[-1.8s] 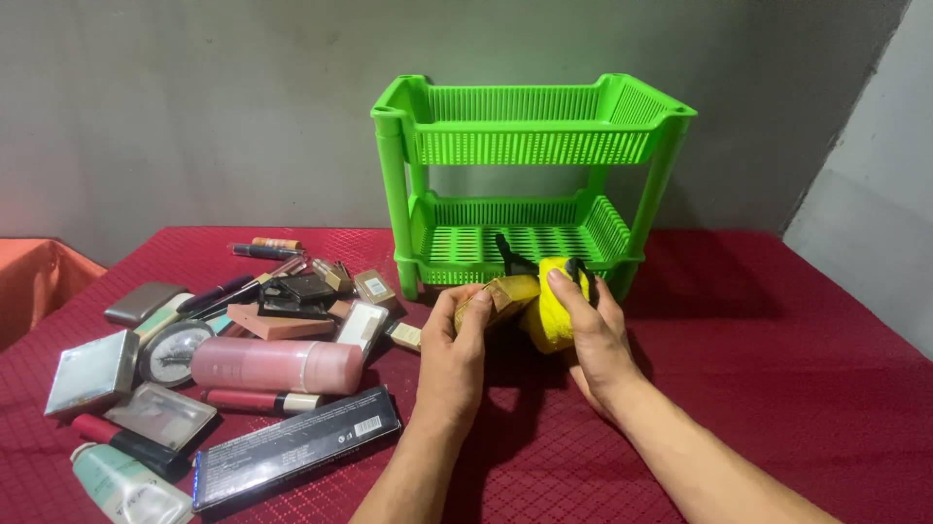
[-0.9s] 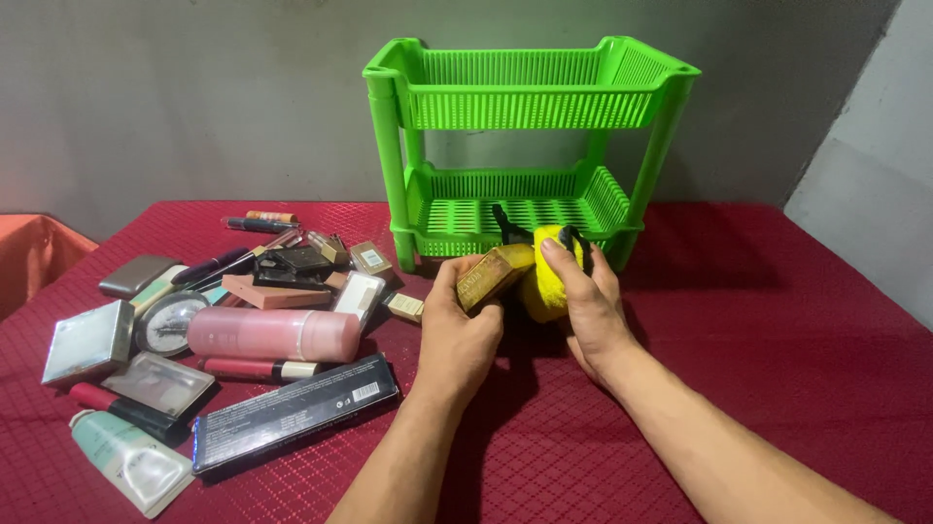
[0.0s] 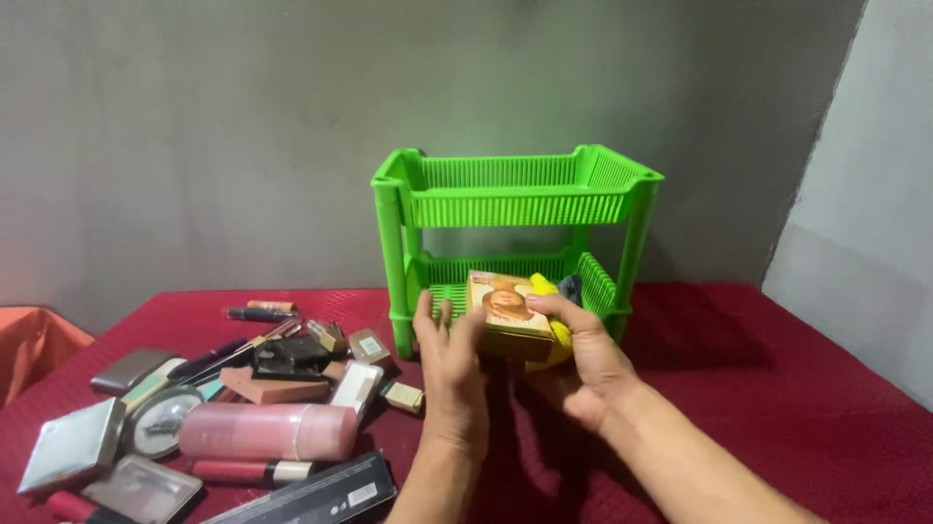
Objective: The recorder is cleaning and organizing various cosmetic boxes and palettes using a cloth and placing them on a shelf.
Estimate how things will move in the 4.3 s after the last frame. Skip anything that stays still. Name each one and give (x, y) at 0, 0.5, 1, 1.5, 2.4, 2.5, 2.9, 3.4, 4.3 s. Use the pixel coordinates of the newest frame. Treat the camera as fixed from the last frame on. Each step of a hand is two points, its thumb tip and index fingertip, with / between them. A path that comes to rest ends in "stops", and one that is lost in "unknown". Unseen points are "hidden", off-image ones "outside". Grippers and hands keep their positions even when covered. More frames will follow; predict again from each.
small gold box with a woman's portrait: (509, 314) (485, 302) (477, 330) (469, 360) (457, 353) (462, 360) (471, 365) (455, 366) (499, 292)
yellow and gray cleaning cloth: (555, 316) (530, 307) (496, 318) (505, 359) (493, 352) (499, 361) (510, 374) (497, 381) (547, 405)
left hand: (468, 307)/(430, 292) (460, 272)/(442, 268) (451, 307)/(483, 310) (448, 355)/(453, 329) (434, 347)/(443, 321) (442, 354)/(450, 327) (453, 356)/(475, 338) (435, 350)/(456, 324) (432, 242)/(472, 280)
right hand: (532, 297)/(503, 293) (513, 290)/(515, 281) (477, 315)/(481, 286) (488, 363)/(500, 329) (474, 352)/(488, 322) (481, 358)/(497, 329) (498, 368)/(516, 331) (475, 383)/(489, 340) (504, 336)/(494, 288)

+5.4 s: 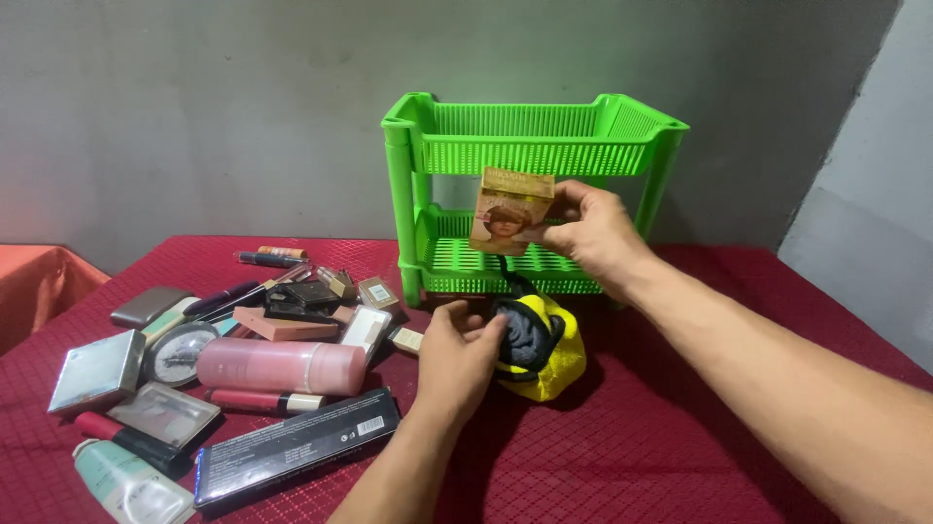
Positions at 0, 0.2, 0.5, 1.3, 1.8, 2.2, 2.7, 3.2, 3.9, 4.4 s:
small gold box with a woman's portrait: (512, 213) (497, 225) (480, 238) (478, 235) (479, 235) (456, 242) (450, 242) (466, 234) (454, 214) (454, 213)
left hand: (503, 318)/(463, 303) (504, 323)/(481, 305) (503, 328)/(489, 316) (541, 367)/(515, 343) stops
right hand: (524, 234)/(527, 201) (514, 242)/(524, 210) (499, 253)/(503, 232) (492, 243)/(503, 226) (485, 247)/(511, 231) (471, 249)/(478, 238) (464, 248)/(473, 244) (477, 231)/(487, 226) (462, 208)/(470, 212) (468, 239)/(471, 243)

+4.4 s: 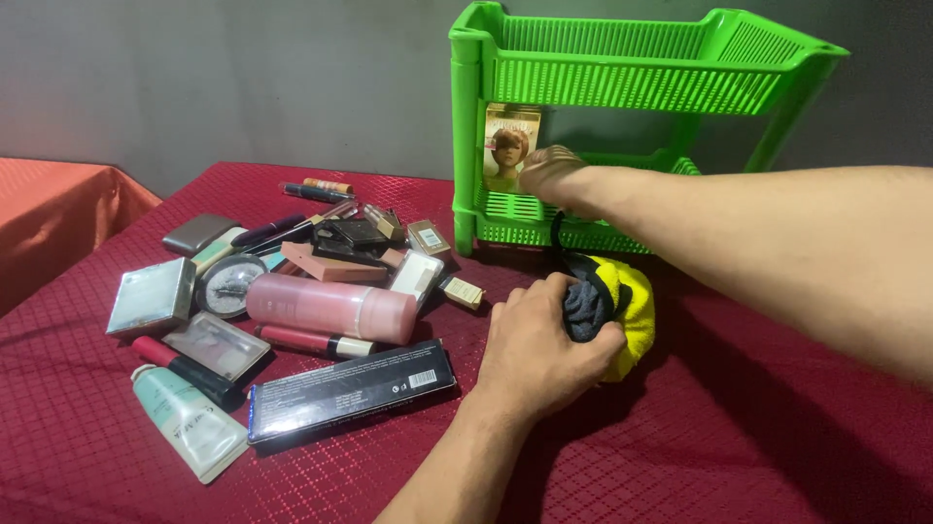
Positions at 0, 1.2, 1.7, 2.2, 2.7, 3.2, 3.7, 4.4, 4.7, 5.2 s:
yellow and gray cleaning cloth: (605, 311) (604, 314) (600, 315) (599, 323) (575, 320) (576, 320) (575, 317) (608, 269) (576, 279) (605, 293)
long black and blue cosmetic box: (350, 393) (350, 393) (350, 393) (350, 393) (350, 393) (382, 404) (399, 385) (603, 316) (579, 310) (611, 338)
left hand: (612, 331)/(575, 301) (615, 323)/(577, 295) (616, 328)/(582, 291) (611, 341)/(579, 294) (497, 327)/(478, 261) (399, 385)/(315, 327) (397, 396)/(377, 358) (556, 215)/(612, 242) (501, 216)/(594, 262) (546, 250)/(561, 268)
right hand: (525, 178)/(526, 184) (531, 204)/(518, 180) (604, 311)/(603, 283) (600, 320)/(606, 286) (554, 348)/(595, 280) (557, 350)/(597, 293) (558, 347)/(597, 284) (609, 258)/(631, 226) (565, 301)/(586, 259) (619, 267)/(593, 272)

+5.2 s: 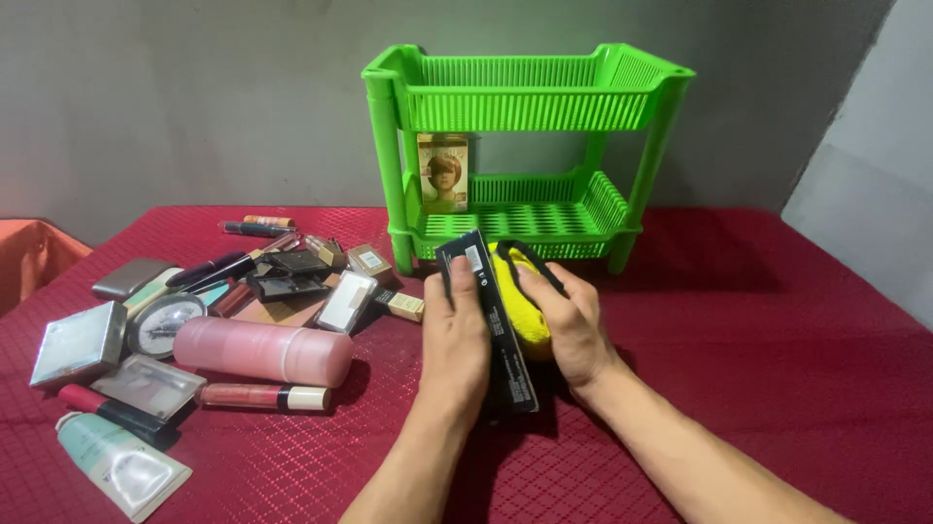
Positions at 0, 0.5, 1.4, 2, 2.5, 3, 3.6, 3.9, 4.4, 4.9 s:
yellow and gray cleaning cloth: (522, 297) (536, 307) (517, 267) (518, 324) (516, 314) (522, 309) (502, 303) (509, 308) (520, 314) (496, 303)
long black and blue cosmetic box: (491, 326) (500, 302) (481, 309) (489, 261) (505, 232) (506, 202) (452, 207) (474, 215) (489, 237) (466, 255)
left hand: (457, 262)/(479, 278) (483, 249)/(472, 250) (465, 257)/(480, 226) (457, 267)/(475, 265) (471, 266)/(489, 247) (474, 262)/(488, 241) (456, 262)/(472, 239) (463, 265)/(478, 243) (472, 265)/(486, 250) (443, 264)/(471, 266)
right hand: (523, 272)/(506, 279) (536, 278)/(507, 277) (513, 248)/(513, 225) (507, 314)/(507, 290) (507, 302)/(516, 276) (512, 300)/(519, 266) (492, 296)/(500, 272) (499, 300)/(505, 277) (510, 301)/(520, 279) (486, 289)/(498, 265)

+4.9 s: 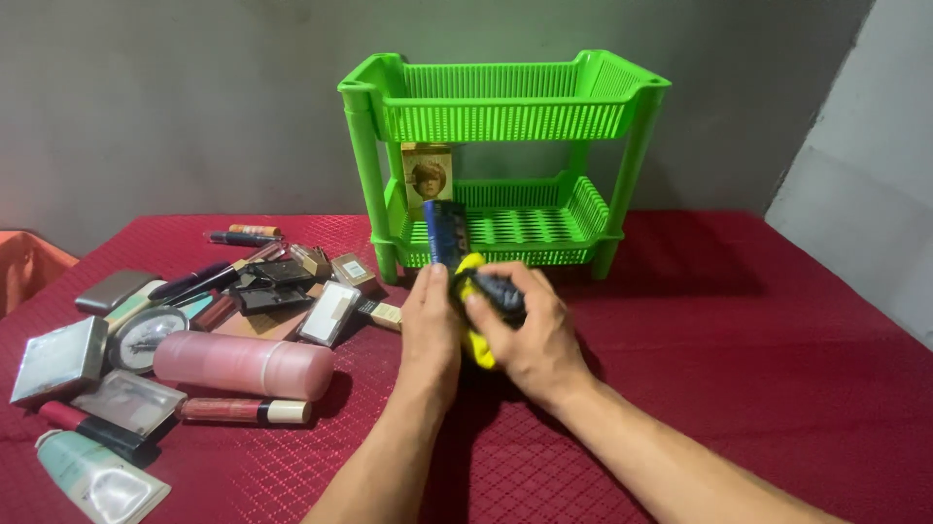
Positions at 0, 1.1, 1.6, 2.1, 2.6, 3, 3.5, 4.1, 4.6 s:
yellow and gray cleaning cloth: (485, 304) (496, 271) (489, 317) (488, 317) (481, 320) (487, 319) (482, 326) (484, 286) (503, 271)
long black and blue cosmetic box: (453, 262) (471, 287) (465, 275) (464, 274) (461, 266) (468, 267) (468, 265) (462, 255) (480, 253)
left hand: (437, 268)/(463, 270) (459, 278)/(476, 258) (445, 273)/(471, 259) (442, 272)/(467, 257) (430, 266)/(464, 251) (435, 268)/(468, 259) (430, 267)/(468, 251) (429, 263)/(478, 267) (455, 255)/(495, 266)
right hand: (476, 292)/(488, 269) (494, 254)/(508, 238) (476, 307)/(489, 286) (475, 308)/(490, 287) (464, 318)/(474, 292) (479, 301)/(495, 281) (469, 318)/(483, 294) (469, 275)/(487, 259) (485, 252)/(505, 243)

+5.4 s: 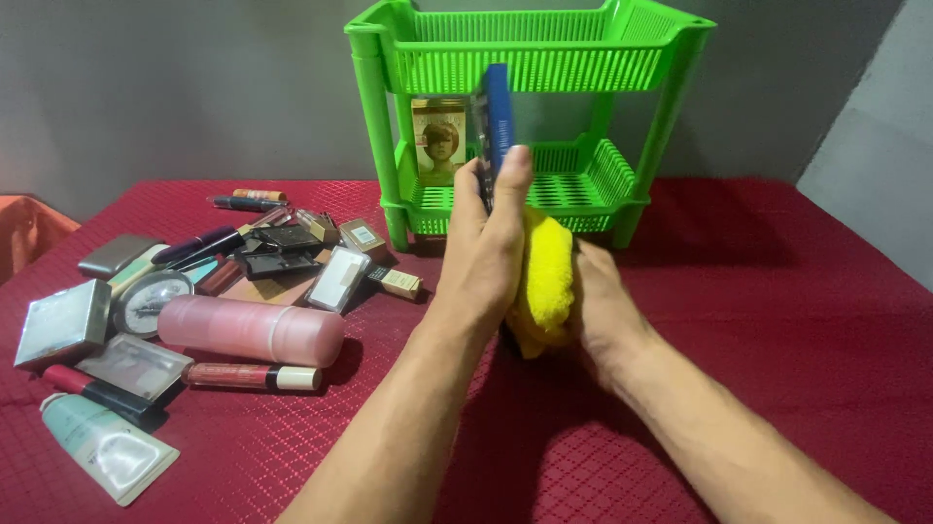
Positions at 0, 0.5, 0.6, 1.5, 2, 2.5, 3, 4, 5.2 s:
yellow and gray cleaning cloth: (542, 281) (542, 283) (544, 290) (581, 250) (579, 258) (581, 242) (537, 216) (540, 223) (579, 276)
long black and blue cosmetic box: (499, 163) (463, 157) (435, 156) (458, 186) (476, 198) (462, 181) (497, 173) (493, 181) (473, 233)
left hand: (513, 156)/(510, 162) (464, 156)/(490, 156) (427, 145)/(460, 144) (505, 188)/(445, 153) (516, 215)/(490, 158) (498, 168)/(475, 156) (494, 150)/(536, 157) (469, 136)/(514, 120) (415, 181)/(392, 181)
right hand: (543, 232)/(514, 269) (544, 239)/(523, 218) (547, 246)/(528, 233) (577, 185)/(563, 201) (559, 197)/(527, 216) (616, 171)/(586, 192) (534, 171)/(530, 195) (541, 183)/(544, 188) (552, 267)/(552, 250)

